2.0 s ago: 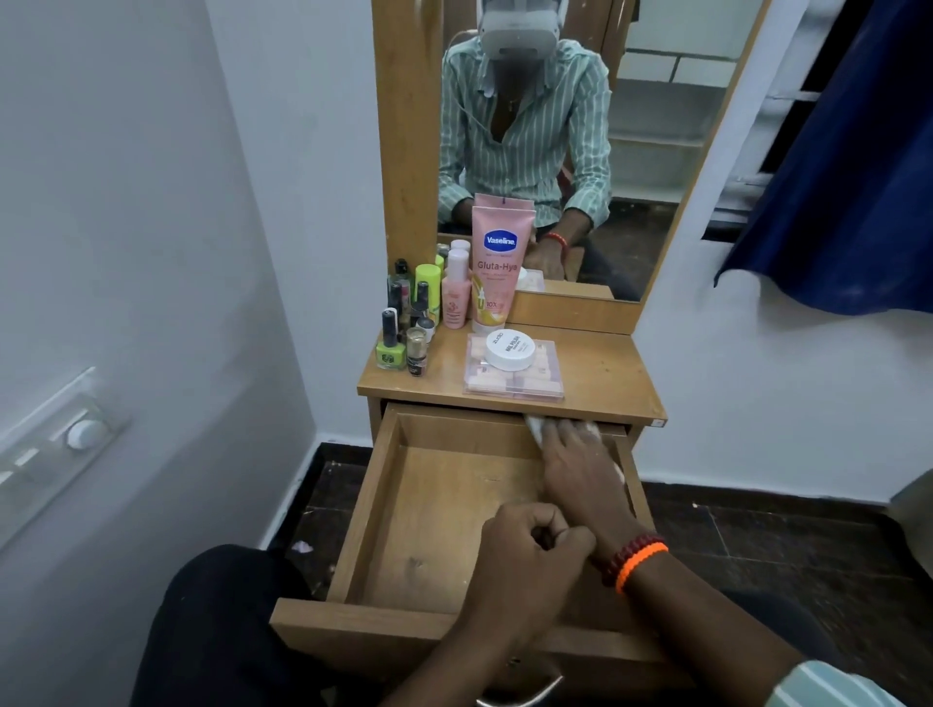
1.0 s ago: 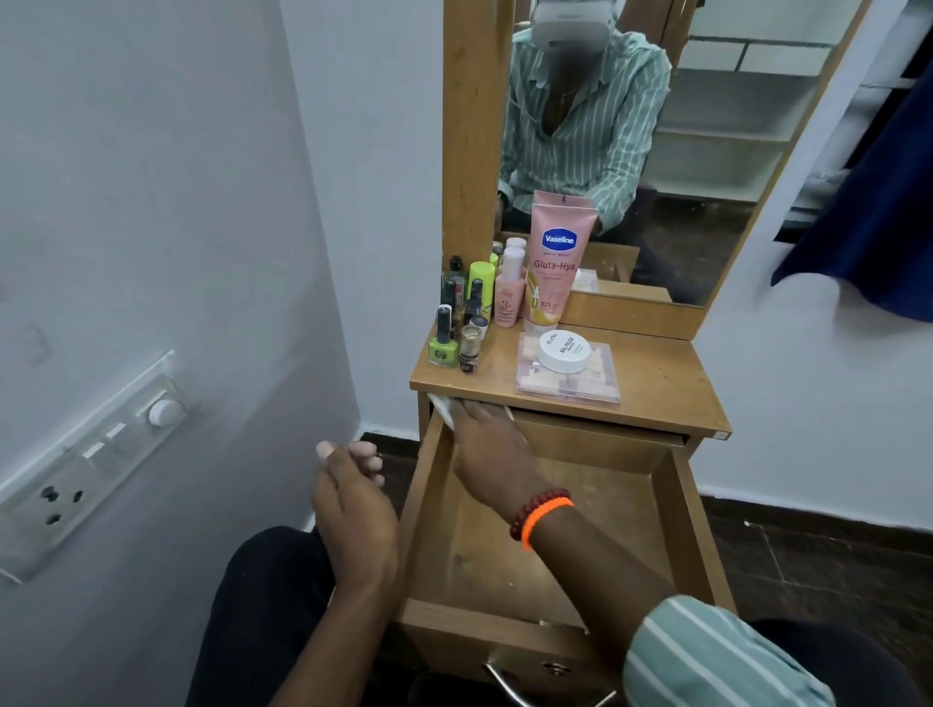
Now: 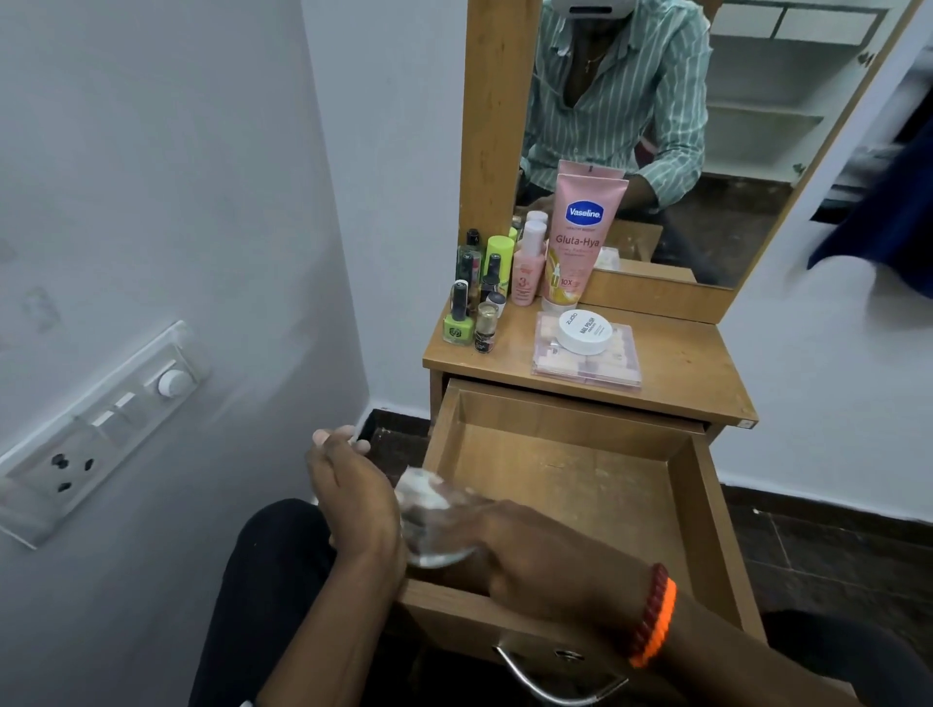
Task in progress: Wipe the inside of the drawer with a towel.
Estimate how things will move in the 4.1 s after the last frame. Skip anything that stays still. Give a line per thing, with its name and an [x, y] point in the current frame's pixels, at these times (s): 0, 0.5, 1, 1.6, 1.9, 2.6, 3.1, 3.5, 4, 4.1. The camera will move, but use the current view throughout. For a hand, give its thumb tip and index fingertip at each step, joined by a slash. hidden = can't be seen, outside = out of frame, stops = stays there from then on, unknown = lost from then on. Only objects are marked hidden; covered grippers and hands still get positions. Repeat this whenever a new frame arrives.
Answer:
striped green and white towel: [426, 513] [436, 557] [546, 585] [650, 612] [695, 625] [589, 547] [586, 547] [594, 461] [558, 538] [561, 538]
left hand: [319, 437]/[355, 425] [334, 433]/[359, 425] [346, 436]/[362, 424] [354, 436]/[369, 423] [366, 438]/[377, 419] [607, 588]/[595, 508] [579, 520]/[571, 531] [555, 475]/[577, 455] [463, 436]/[451, 418] [448, 448]/[434, 433]
right hand: [486, 542]/[407, 525] [481, 552]/[423, 557] [580, 566]/[526, 580] [679, 604]/[668, 634] [693, 620]/[707, 629] [591, 483]/[572, 496] [612, 563]/[573, 501] [637, 483]/[600, 460] [573, 555]/[587, 544] [567, 579]/[589, 566]

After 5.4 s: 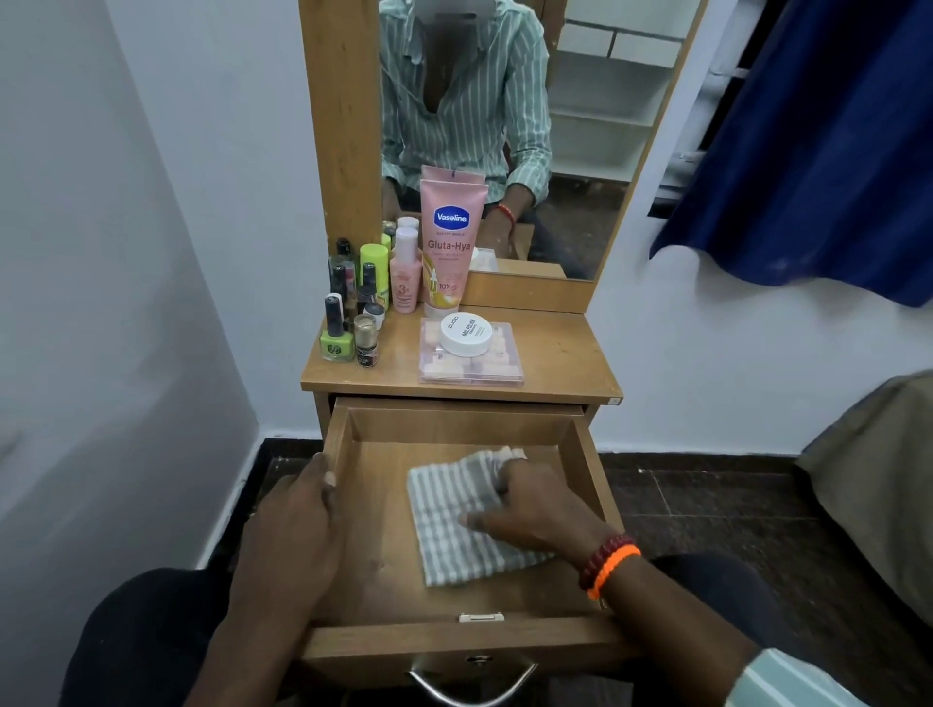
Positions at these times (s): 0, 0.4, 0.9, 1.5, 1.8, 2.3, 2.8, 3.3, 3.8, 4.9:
striped green and white towel: [461, 518] [480, 498] [479, 497] [473, 526] [413, 532] [465, 522] [415, 531] [406, 520] [405, 527] [392, 557]
right hand: [467, 511]/[495, 501] [463, 462]/[504, 461] [450, 465]/[496, 472] [453, 496]/[490, 486] [393, 507]/[425, 482] [443, 485]/[467, 461] [396, 512]/[373, 483] [386, 509]/[364, 464] [373, 487]/[358, 442] [383, 577]/[357, 544]

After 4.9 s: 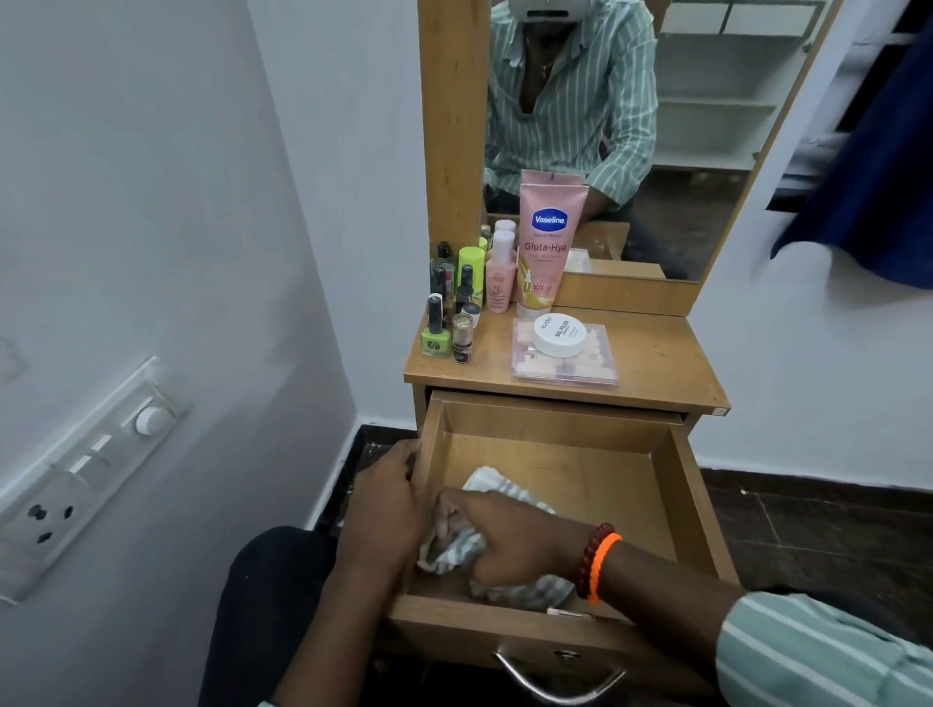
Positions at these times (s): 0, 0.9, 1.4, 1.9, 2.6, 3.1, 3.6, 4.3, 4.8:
striped green and white towel: [481, 542] [600, 590] [500, 575] [498, 540] [600, 583] [506, 540] [526, 545] [539, 499] [596, 521]
left hand: [433, 470]/[439, 448] [418, 460]/[435, 454] stops
right hand: [472, 560]/[449, 526] [573, 563]/[566, 579] [468, 535]/[446, 547] [457, 563]/[436, 563] [534, 564]/[520, 576] [555, 585]/[555, 575] [589, 590]/[588, 585] [585, 472]/[591, 480] [626, 478]/[623, 461]

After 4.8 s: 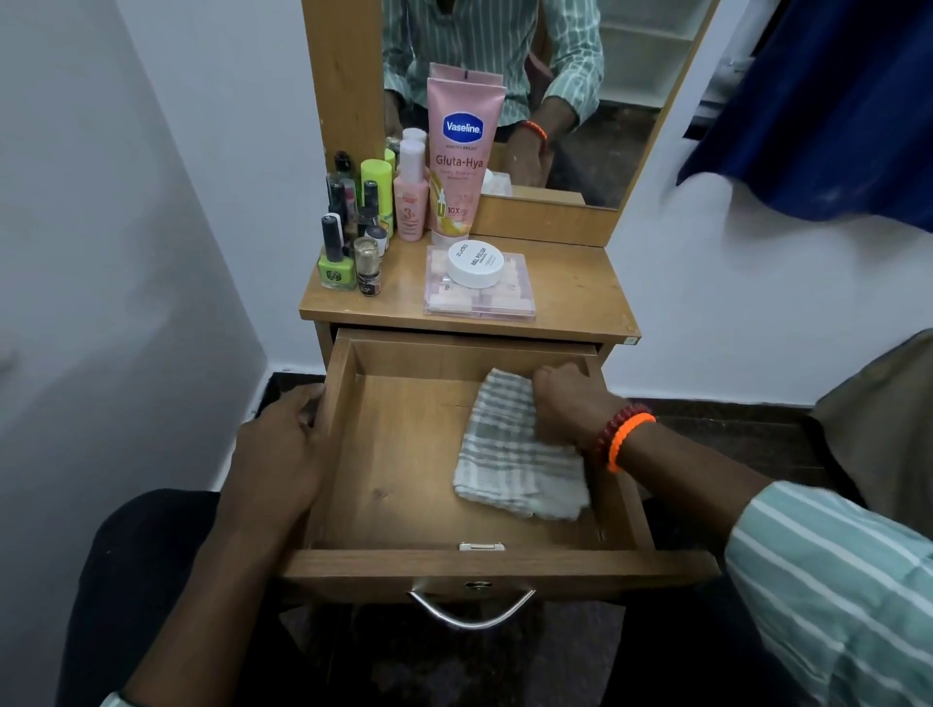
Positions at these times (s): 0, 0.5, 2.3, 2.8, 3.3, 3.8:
striped green and white towel: [513, 455] [506, 472] [451, 491] [488, 476] [440, 477] [503, 491]
left hand: [318, 411]/[330, 380] [317, 408]/[328, 381] [307, 408]/[328, 387] [305, 410]/[324, 388] [343, 400]/[331, 370] [476, 457]/[461, 446]
right hand: [542, 411]/[540, 395] [555, 427]/[545, 421] [540, 544]/[543, 538] [556, 488]/[545, 473] [497, 522]/[491, 493] [492, 428]/[490, 406]

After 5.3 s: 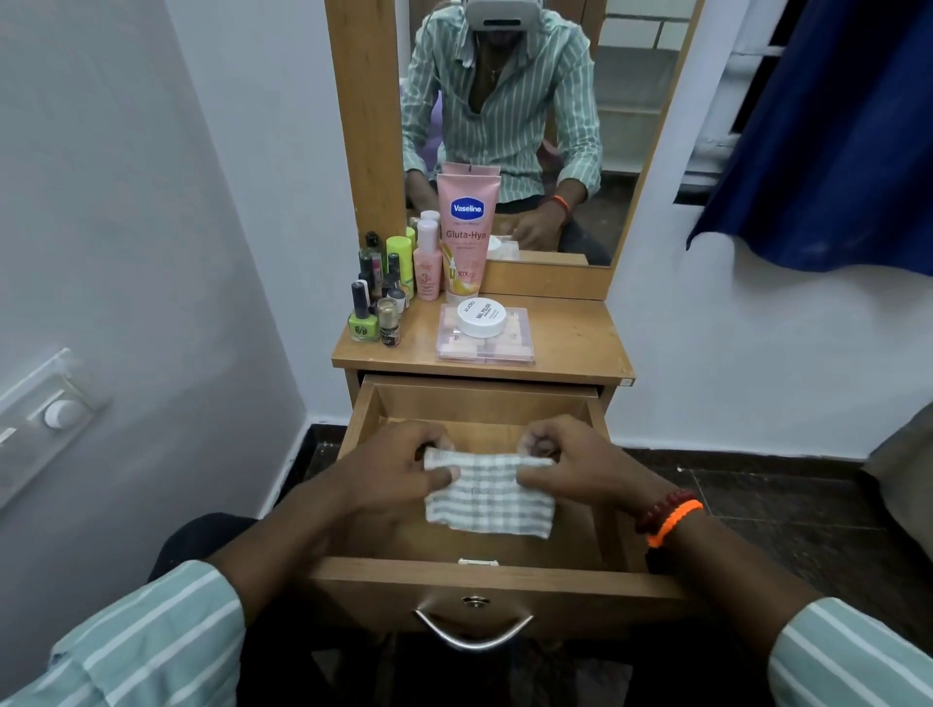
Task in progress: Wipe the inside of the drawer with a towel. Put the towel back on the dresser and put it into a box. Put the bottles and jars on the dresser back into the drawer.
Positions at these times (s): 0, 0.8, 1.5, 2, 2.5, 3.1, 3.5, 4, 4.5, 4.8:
striped green and white towel: [490, 493] [607, 330] [596, 330] stops
clear plastic box with round white jar: [485, 331] [485, 331] [485, 331] [484, 329] [485, 402] [510, 460] [533, 450] [535, 449] [516, 448] [472, 438]
left hand: [456, 467]/[452, 464] [602, 345]/[585, 349] [486, 338]/[484, 341] [454, 331]/[445, 358] [451, 420]/[439, 433] [478, 480]/[458, 473] [502, 467]/[490, 469] [495, 481]/[486, 473] [476, 440]/[474, 438] [351, 318]/[350, 290]
right hand: [517, 475]/[525, 470] [604, 302]/[609, 286] [568, 285]/[577, 290] [492, 307]/[520, 315] [494, 380]/[534, 407] [523, 447]/[545, 442] [544, 456]/[541, 447] [536, 453]/[540, 446] [517, 441]/[529, 436] [420, 372]/[430, 343]

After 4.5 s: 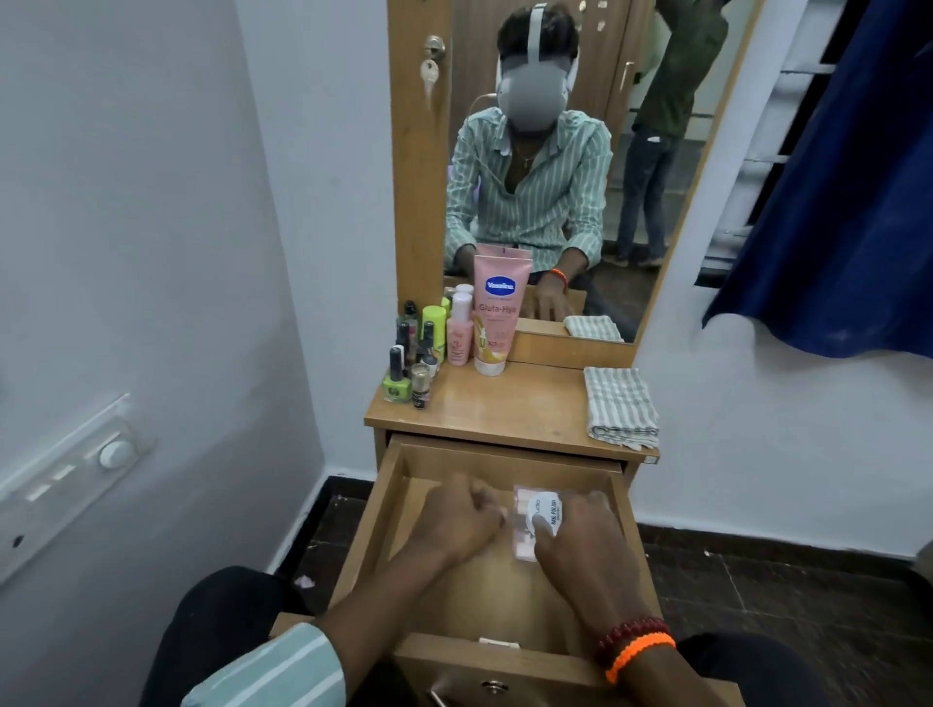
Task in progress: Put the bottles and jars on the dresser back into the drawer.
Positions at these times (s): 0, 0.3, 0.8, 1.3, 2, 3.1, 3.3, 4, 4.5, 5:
clear plastic box with round white jar: [541, 520] [504, 510] stops
green nail polish with black cap: [397, 382] [397, 382] [401, 388] [413, 436] [418, 470] [412, 465] stops
gold glitter nail polish: [420, 386] [420, 386] [424, 389] [457, 423] [439, 468] [429, 463] stops
dark nail polish with white cap: [399, 360] [399, 360] [399, 360] [399, 360] [399, 360] [398, 361] [397, 367] [408, 461] [405, 467] [404, 474]
small clear bottle with dark-topped cap: [429, 366] [429, 366] [429, 366] [429, 366] [429, 366] [429, 366] [425, 375] [442, 464] [429, 480] [429, 483]
left hand: [498, 507]/[496, 504] [389, 380]/[389, 355] [397, 360]/[391, 356] [418, 404]/[417, 387] [411, 447]/[419, 446] [396, 362]/[394, 348] [395, 350]/[388, 351] [415, 444]/[426, 438] [406, 448]/[411, 455] [407, 448]/[405, 452]
right hand: [540, 512]/[551, 507] [449, 436]/[459, 407] [421, 386]/[424, 370] [444, 417]/[455, 436] [445, 470]/[451, 482] [425, 381]/[433, 344] [424, 373]/[429, 358] [442, 463]/[441, 455] [428, 479]/[428, 472] [430, 475]/[440, 462]

